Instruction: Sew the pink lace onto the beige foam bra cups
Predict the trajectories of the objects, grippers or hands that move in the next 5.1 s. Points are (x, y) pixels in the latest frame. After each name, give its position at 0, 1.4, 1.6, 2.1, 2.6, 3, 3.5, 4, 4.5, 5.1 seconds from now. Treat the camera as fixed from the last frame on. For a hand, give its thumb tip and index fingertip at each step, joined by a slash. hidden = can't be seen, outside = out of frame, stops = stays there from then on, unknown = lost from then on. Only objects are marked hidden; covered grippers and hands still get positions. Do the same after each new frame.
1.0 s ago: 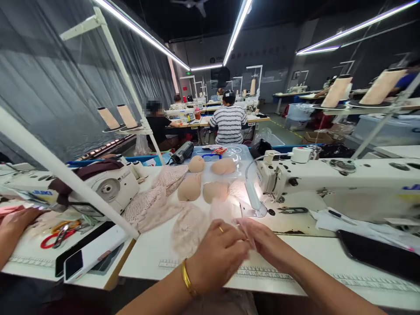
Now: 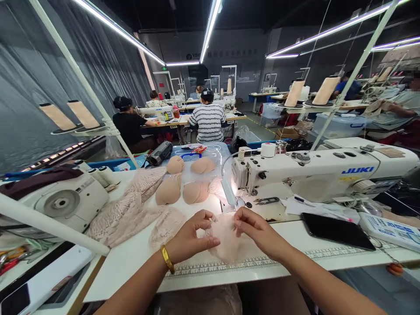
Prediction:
pink lace piece: (228, 238) (222, 248) (218, 260) (213, 213) (228, 219) (230, 216) (219, 208) (217, 210) (217, 209) (219, 200)
beige foam bra cup: hidden (225, 228) (215, 252) (211, 213) hidden hidden hidden hidden hidden hidden
left hand: (223, 240)/(212, 241) (223, 236)/(224, 233) (233, 245)/(230, 219) (201, 220)/(204, 225) (226, 220)/(224, 224) (227, 214)/(224, 222) (231, 215)/(228, 222) (231, 217)/(233, 221) (234, 215)/(236, 220) (234, 210)/(238, 209)
right hand: (233, 221)/(238, 228) (225, 218)/(226, 217) (228, 232)/(225, 235) (235, 221)/(224, 221) (239, 216)/(233, 224) (244, 215)/(239, 222) (245, 215)/(240, 222) (249, 216)/(245, 223) (249, 216)/(245, 222) (251, 212)/(240, 211)

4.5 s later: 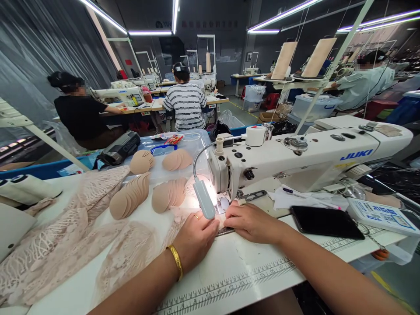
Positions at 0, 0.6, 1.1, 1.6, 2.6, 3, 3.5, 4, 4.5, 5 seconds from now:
pink lace piece: (194, 219) (197, 205) (196, 204) (205, 214) (205, 274) (210, 266) (213, 257) (212, 255) (210, 253) (228, 254)
beige foam bra cup: hidden hidden hidden hidden (206, 275) (212, 267) (214, 258) (213, 256) (209, 254) (223, 235)
left hand: (214, 226)/(217, 231) (215, 218)/(221, 214) (214, 213)/(219, 210) (201, 215)/(206, 222) (189, 257)/(196, 245) (194, 248)/(201, 241) (193, 238)/(200, 236) (196, 237)/(202, 231) (197, 251)/(208, 238) (214, 262)/(208, 265)
right hand: (234, 222)/(229, 230) (235, 214)/(223, 215) (236, 213)/(228, 217) (222, 220)/(219, 220) (223, 261)/(223, 228) (222, 269)/(228, 225) (221, 267)/(226, 224) (222, 262)/(227, 222) (227, 272)/(228, 221) (234, 217)/(227, 222)

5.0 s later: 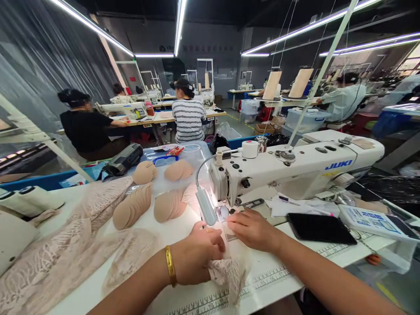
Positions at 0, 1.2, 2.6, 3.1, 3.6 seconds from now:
pink lace piece: (230, 261) (226, 246) (223, 236) (227, 228) (226, 222)
beige foam bra cup: (224, 242) (221, 232) (220, 231) (223, 225) (223, 221)
left hand: (217, 270)/(211, 272) (215, 250)/(218, 256) unknown
right hand: (234, 224)/(227, 229) (237, 221)/(227, 223) (238, 234)/(237, 241) (239, 220)/(233, 222) (238, 215)/(234, 217)

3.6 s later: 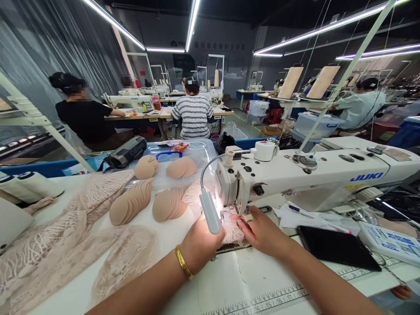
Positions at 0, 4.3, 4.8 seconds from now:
pink lace piece: (229, 228) (223, 229) (216, 225)
beige foam bra cup: (226, 227) (223, 229) (216, 225)
right hand: (243, 222)/(238, 224) (246, 236)/(239, 244) (243, 232)/(241, 240)

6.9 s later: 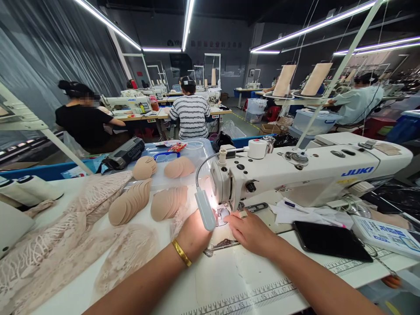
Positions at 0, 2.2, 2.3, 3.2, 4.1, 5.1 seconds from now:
pink lace piece: hidden (92, 217) (100, 224) (161, 282) outside outside
stack of pink lace pieces: (127, 255) (73, 276) (77, 278) (107, 294) (102, 264) (102, 264)
dark thread snips: (257, 207) (248, 210) (245, 218) (230, 242) (251, 207) (251, 207)
left hand: (216, 218)/(220, 220) (57, 212)/(72, 200) unknown
right hand: (238, 226)/(234, 231) (254, 213)/(248, 214) (250, 220)/(248, 226) (240, 251)/(243, 256) (169, 312)/(176, 288) (196, 250)/(201, 256)

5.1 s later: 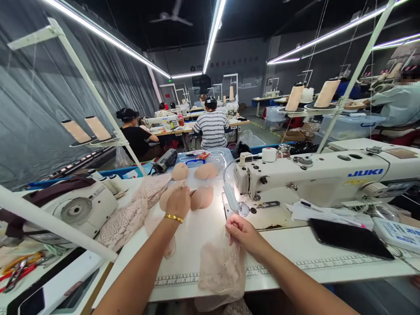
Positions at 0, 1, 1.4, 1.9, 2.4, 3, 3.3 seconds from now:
pink lace piece: (222, 267) (238, 265) (211, 216) (220, 218) (218, 216) (217, 215) (225, 213)
beige foam bra cup: (190, 199) (228, 249) (217, 223) (235, 221) (237, 220) (238, 220) (239, 215)
left hand: (186, 195)/(190, 193) (224, 253)/(219, 255) (209, 230)/(207, 230) (231, 218)/(228, 227) (232, 219)/(231, 227) (235, 220)/(237, 224) (236, 217)/(240, 216)
right hand: (225, 223)/(228, 230) (237, 229)/(241, 233) (235, 227)/(232, 235) (247, 219)/(238, 223) (253, 220)/(243, 225) (253, 219)/(246, 224) (254, 219)/(246, 222)

